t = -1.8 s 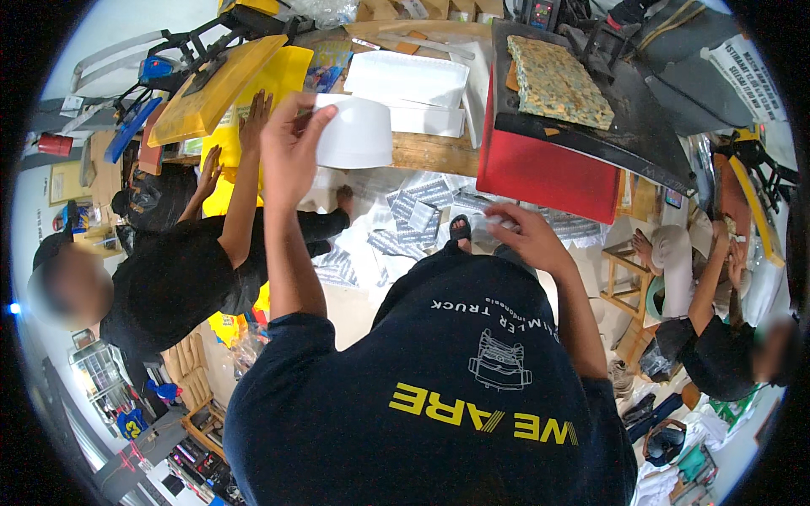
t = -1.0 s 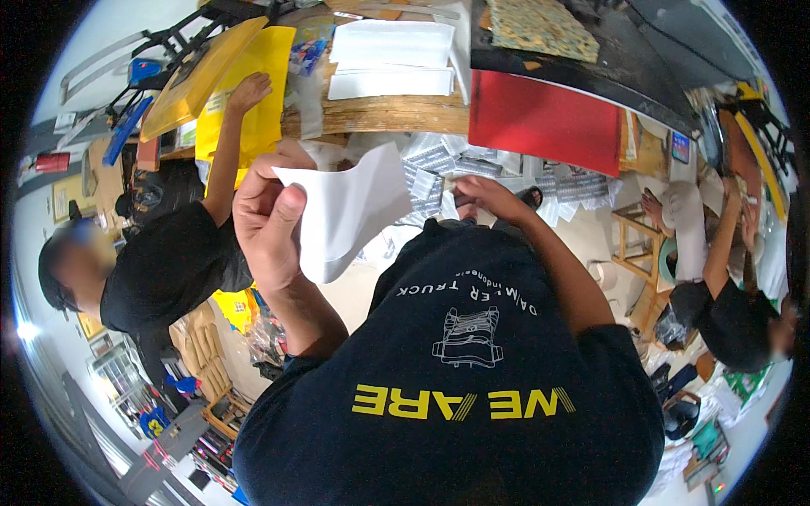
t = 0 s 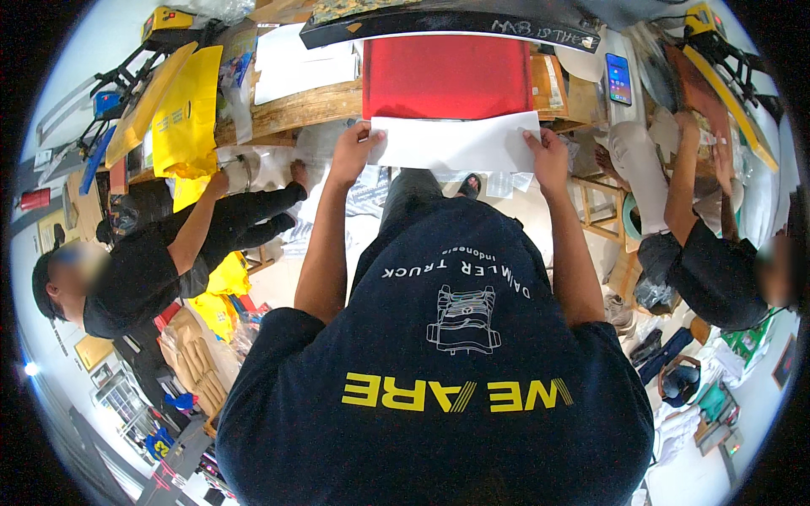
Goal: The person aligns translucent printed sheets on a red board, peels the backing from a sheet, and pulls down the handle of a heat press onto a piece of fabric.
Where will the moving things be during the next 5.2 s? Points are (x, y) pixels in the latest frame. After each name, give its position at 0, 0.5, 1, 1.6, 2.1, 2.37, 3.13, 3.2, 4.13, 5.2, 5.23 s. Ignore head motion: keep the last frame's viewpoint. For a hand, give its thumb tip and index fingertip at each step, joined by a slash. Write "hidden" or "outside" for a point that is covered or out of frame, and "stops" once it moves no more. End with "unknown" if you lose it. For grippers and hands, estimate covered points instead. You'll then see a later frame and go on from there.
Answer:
white rectangular strip: (453, 143) (446, 90) (443, 55) (434, 54) stops
white rectangular strip: hidden hidden (447, 102) (445, 102) (444, 103) (445, 103) (478, 90) (487, 105) (442, 43) (444, 63) (444, 63)
left hand: (384, 133)/(384, 133) (376, 82)/(368, 79) (374, 71)/(364, 67) (380, 104)/(369, 84) (371, 110)/(363, 107) (370, 116)/(363, 114) (470, 129)/(466, 105) (472, 152)/(474, 135) (361, 39)/(358, 31) (373, 65)/(367, 52) (375, 66)/(368, 54)
right hand: (526, 132)/(528, 133) (519, 82)/(526, 82) (520, 72)/(534, 66) (512, 113)/(520, 90) (513, 110)/(522, 98) (520, 108)/(528, 106) (484, 103)/(485, 90) (497, 86)/(498, 78) (521, 42)/(526, 35) (514, 71)/(522, 55) (516, 72)/(523, 58)

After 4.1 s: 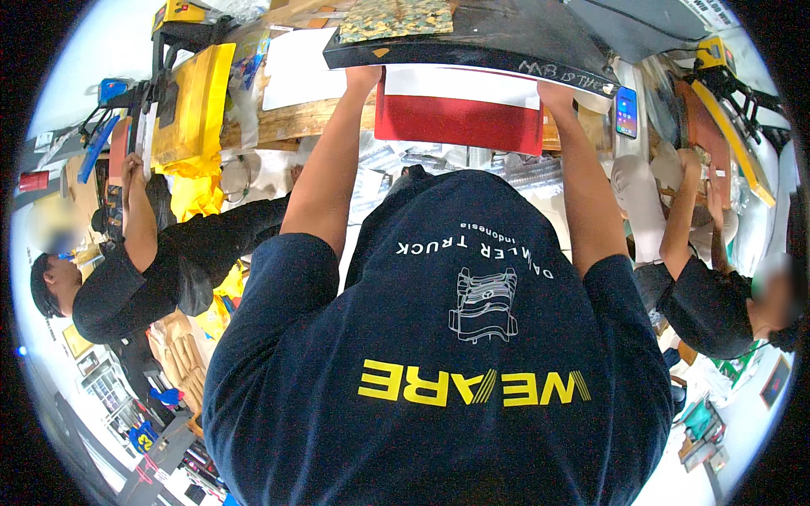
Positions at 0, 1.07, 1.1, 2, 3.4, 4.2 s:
white rectangular strip: (461, 83) (461, 83) (461, 83) (467, 108) stops
white rectangular strip: (461, 66) (460, 86) (460, 86) (464, 76) stops
left hand: (380, 53)/(378, 45) (391, 81)/(385, 67) (392, 82)/(386, 69) (392, 103)/(386, 84) (399, 102)/(387, 73) (397, 103)/(391, 75)
right hand: (537, 72)/(543, 65) (528, 99)/(537, 84) (529, 101)/(538, 87) (524, 130)/(543, 113) (531, 118)/(538, 94) (531, 117)/(537, 92)

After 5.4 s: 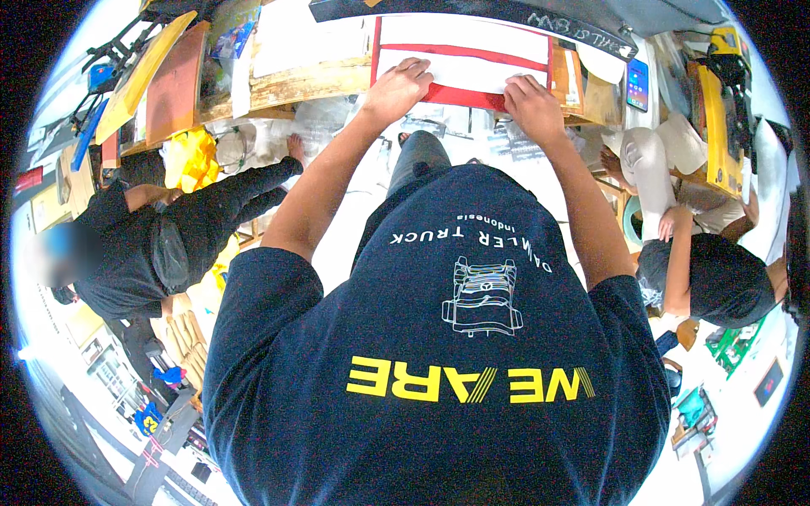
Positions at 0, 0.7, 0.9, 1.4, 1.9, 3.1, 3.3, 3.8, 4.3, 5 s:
left hand: (421, 86)/(424, 78) (466, 96)/(467, 69) (452, 95)/(451, 69) (413, 51)/(414, 38) (445, 51)/(449, 37) (426, 38)/(420, 26) (423, 39)/(422, 31) (391, 41)/(403, 38) (380, 41)/(395, 37) (393, 36)/(383, 36)
right hand: (509, 98)/(511, 89) (471, 94)/(475, 64) (485, 93)/(491, 65) (523, 60)/(525, 47) (465, 51)/(467, 36) (529, 53)/(541, 49) (526, 52)/(539, 48) (532, 49)/(539, 43) (545, 43)/(549, 36) (546, 57)/(551, 55)

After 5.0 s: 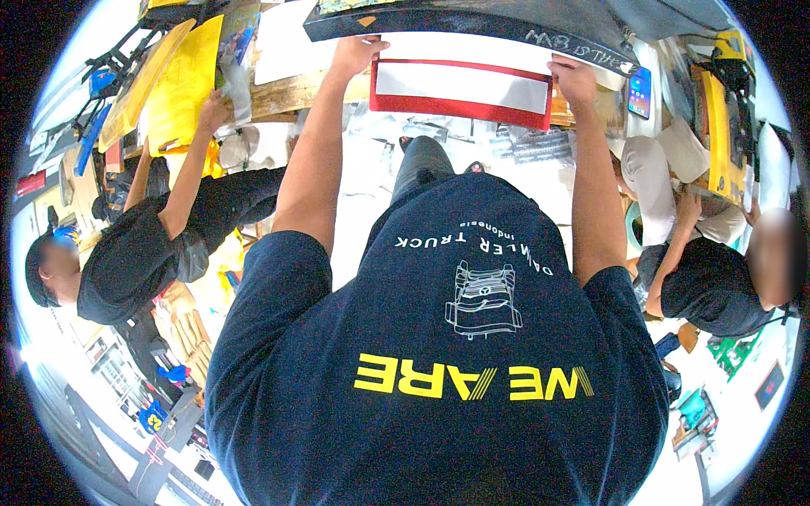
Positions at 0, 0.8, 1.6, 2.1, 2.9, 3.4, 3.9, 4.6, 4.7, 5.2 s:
left hand: (393, 44)/(384, 43) (386, 49)/(376, 44) (384, 49)/(377, 42) (385, 49)/(378, 41) (441, 62)/(440, 38) (440, 72)/(450, 49) (421, 70)/(428, 51) (390, 67)/(392, 47) (390, 67)/(391, 48) (379, 69)/(390, 49)
right hand: (548, 64)/(553, 61) (547, 69)/(555, 63) (546, 71)/(555, 63) (546, 72)/(554, 64) (502, 76)/(504, 50) (500, 81)/(494, 56) (523, 83)/(528, 62) (541, 89)/(540, 66) stops

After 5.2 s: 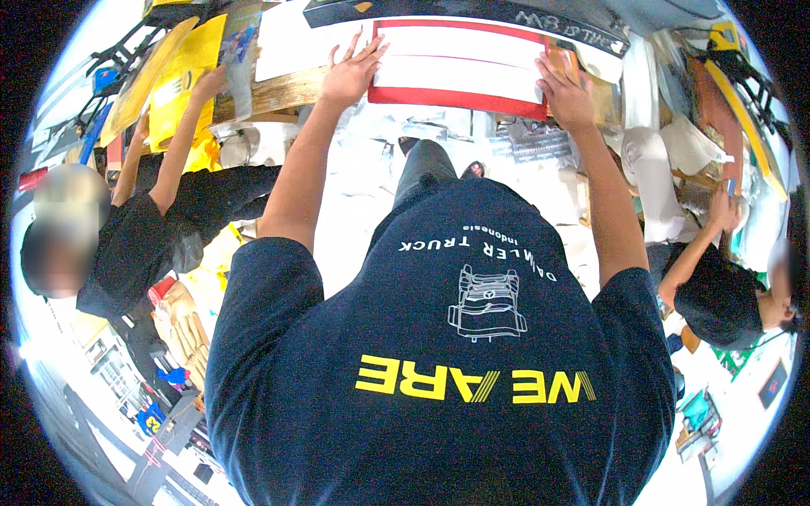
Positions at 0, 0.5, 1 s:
right hand: (542, 83)/(538, 61) (546, 83)/(541, 73) (542, 92)/(548, 81)

